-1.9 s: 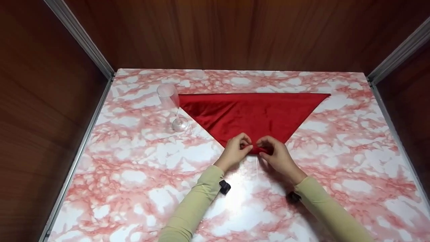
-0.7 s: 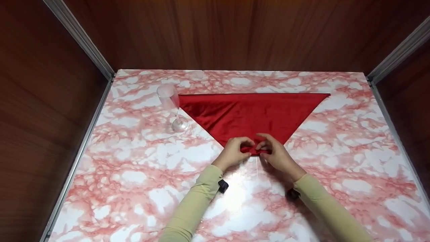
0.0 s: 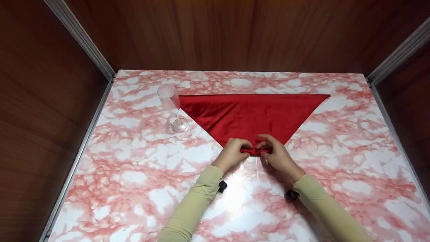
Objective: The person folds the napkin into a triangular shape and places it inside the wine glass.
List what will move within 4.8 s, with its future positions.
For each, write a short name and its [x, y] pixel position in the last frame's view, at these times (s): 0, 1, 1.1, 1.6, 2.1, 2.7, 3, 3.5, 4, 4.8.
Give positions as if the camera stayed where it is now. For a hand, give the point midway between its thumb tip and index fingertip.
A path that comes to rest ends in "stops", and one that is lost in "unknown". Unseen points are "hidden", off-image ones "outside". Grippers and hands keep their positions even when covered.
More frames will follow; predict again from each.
left hand: [254, 149] [255, 146] [255, 145] [255, 144] [254, 144] [254, 140] [254, 139] [254, 139] [253, 136] [255, 135]

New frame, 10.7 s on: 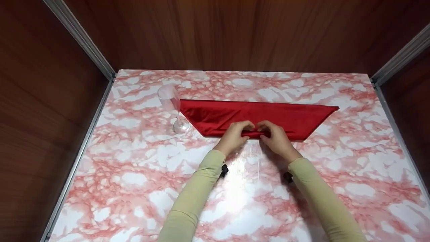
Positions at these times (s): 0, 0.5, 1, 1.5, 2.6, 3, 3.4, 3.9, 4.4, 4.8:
left hand: [255, 130] [254, 129] [253, 127] [253, 124] [256, 124] stops

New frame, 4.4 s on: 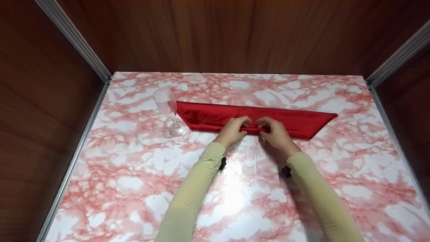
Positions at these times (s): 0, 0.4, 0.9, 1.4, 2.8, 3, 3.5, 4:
red satin napkin: [253, 120] [254, 119] [254, 120] [254, 120] [254, 121] [254, 123] [253, 132] [250, 140]
left hand: [252, 125] [252, 124] [253, 123] [253, 122] [251, 126] [252, 129] [251, 138] [248, 146]
right hand: [262, 125] [263, 124] [261, 125] [261, 125] [262, 127] [263, 129] [263, 139] [260, 146]

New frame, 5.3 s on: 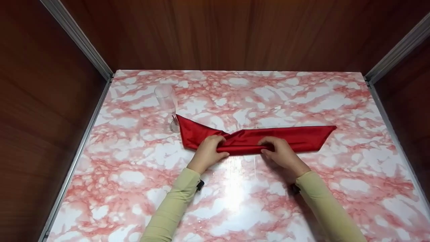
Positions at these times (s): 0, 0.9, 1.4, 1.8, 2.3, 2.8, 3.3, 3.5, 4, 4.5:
left hand: [231, 146] [228, 153] [225, 149] [233, 147] [239, 144] [239, 141] [244, 139] [245, 140] [243, 138] [242, 134]
right hand: [263, 146] [264, 148] [262, 147] [261, 146] [261, 143] [262, 146] [260, 143] [260, 140] stops

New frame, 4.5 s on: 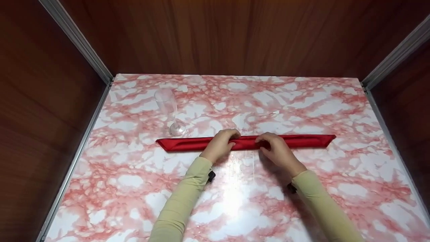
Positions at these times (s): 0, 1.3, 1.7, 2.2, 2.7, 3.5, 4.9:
red satin napkin: [247, 143] [249, 141] [249, 141] [249, 141] [250, 141] [251, 141] [257, 129]
left hand: [241, 138] [250, 135] [248, 137] [248, 138] [251, 138] [252, 138] [264, 121]
right hand: [261, 143] [259, 137] [261, 137] [264, 134] [264, 140] [266, 139] [275, 119]

